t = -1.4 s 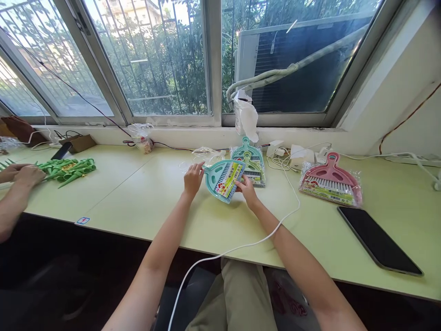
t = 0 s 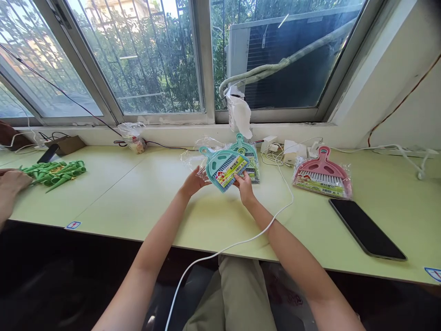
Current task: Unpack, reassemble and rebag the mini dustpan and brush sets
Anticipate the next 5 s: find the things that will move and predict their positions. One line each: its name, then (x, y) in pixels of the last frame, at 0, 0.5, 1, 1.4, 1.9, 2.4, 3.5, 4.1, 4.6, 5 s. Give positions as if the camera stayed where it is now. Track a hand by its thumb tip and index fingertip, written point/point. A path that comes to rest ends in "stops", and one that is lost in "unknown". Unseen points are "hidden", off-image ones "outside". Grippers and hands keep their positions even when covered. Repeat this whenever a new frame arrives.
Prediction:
teal dustpan and brush set in clear bag: (225, 168) (222, 169) (225, 167) (228, 164) (232, 164) (229, 166) (229, 170) (227, 171) (220, 174) (217, 177)
left hand: (203, 167)/(210, 164) (211, 173)/(215, 173) (207, 167)/(213, 168) (219, 176)/(224, 176) (215, 171)/(205, 158) (222, 180)/(226, 176) (217, 180)/(224, 175) (214, 181)/(225, 173) (216, 172)/(223, 167) (216, 174)/(220, 165)
right hand: (233, 173)/(236, 170) (230, 174)/(234, 171) (233, 173)/(237, 171) (235, 171)/(239, 169) (237, 172)/(242, 168) (235, 174)/(240, 169) (234, 175)/(239, 171) (232, 176)/(237, 171) (226, 178)/(230, 172) (223, 179)/(228, 171)

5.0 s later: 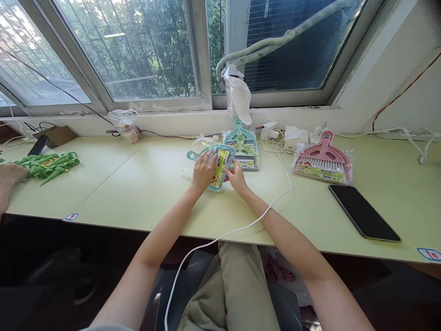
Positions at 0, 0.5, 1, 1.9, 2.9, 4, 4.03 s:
teal dustpan and brush set in clear bag: (215, 165) (215, 166) (216, 166) (229, 156) (229, 154) (233, 150) (233, 150)
right hand: (221, 168)/(226, 160) (221, 169)/(225, 160) (222, 169)/(226, 160) (234, 161)/(240, 154) (234, 160)/(241, 154) (238, 158)/(245, 153) (238, 159)/(245, 153)

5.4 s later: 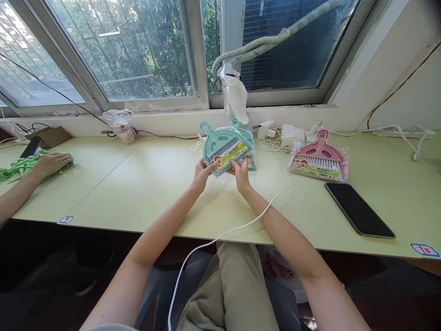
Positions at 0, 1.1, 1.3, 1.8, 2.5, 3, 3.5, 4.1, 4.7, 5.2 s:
right hand: (231, 159)/(236, 154) (235, 158)/(241, 154) (233, 158)/(239, 153) (234, 159)/(240, 153) (233, 160)/(239, 153) (229, 161)/(237, 155) (227, 162)/(237, 155) (222, 164)/(235, 155) stops

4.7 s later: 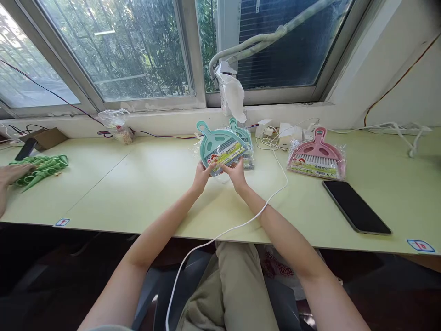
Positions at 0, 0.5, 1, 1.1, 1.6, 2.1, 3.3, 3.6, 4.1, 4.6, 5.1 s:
teal dustpan and brush set in clear bag: (221, 150) (221, 149) (221, 150) (221, 150) (221, 150) (221, 150) (212, 151) (211, 152) (214, 153) (214, 153) (217, 151)
left hand: (217, 162)/(212, 159) (218, 162)/(212, 159) (219, 163)/(213, 159) (219, 163)/(213, 159) (219, 163)/(213, 159) (218, 163)/(212, 160) (202, 161)/(203, 157) (203, 163)/(202, 162) (205, 165)/(207, 164) (207, 166)/(209, 165) (199, 155)/(211, 163)
right hand: (219, 163)/(233, 154) (219, 164)/(232, 153) (220, 163)/(232, 154) (220, 163)/(232, 154) (220, 163)/(232, 154) (225, 160)/(232, 153) (234, 155)/(232, 148) stops

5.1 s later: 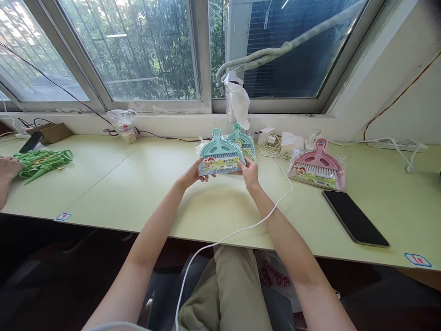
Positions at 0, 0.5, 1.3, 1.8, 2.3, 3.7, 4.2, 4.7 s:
left hand: (204, 158)/(214, 166) (212, 167)/(212, 162) (213, 163)/(204, 148) (215, 166)/(211, 165) (215, 163)/(212, 162) (213, 163)/(205, 158) (208, 161)/(203, 159) (208, 160)/(203, 158)

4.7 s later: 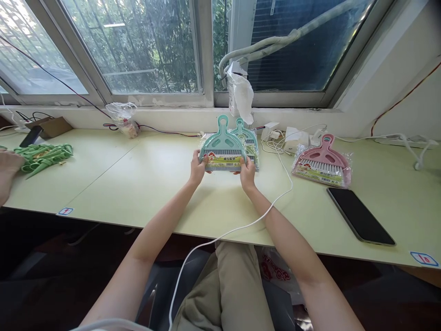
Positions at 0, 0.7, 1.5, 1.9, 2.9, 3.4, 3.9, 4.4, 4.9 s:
teal dustpan and brush set in clear bag: (223, 150) (223, 150) (224, 152) (224, 152) (220, 151) (221, 151) (224, 152) (223, 154) (214, 149)
left hand: (210, 155)/(204, 154) (210, 154)/(205, 154) (214, 157)/(209, 158) (214, 157)/(209, 159) (208, 156)/(205, 158) (210, 156)/(207, 158) (212, 154)/(209, 159) (217, 161)/(211, 158) (208, 156)/(202, 155)
right hand: (241, 156)/(237, 157) (241, 156)/(237, 156) (243, 156)/(238, 155) (242, 155)/(238, 156) (235, 157)/(233, 156) (237, 158)/(236, 157) (238, 158)/(237, 161) (239, 159)/(236, 161) (248, 153)/(245, 151)

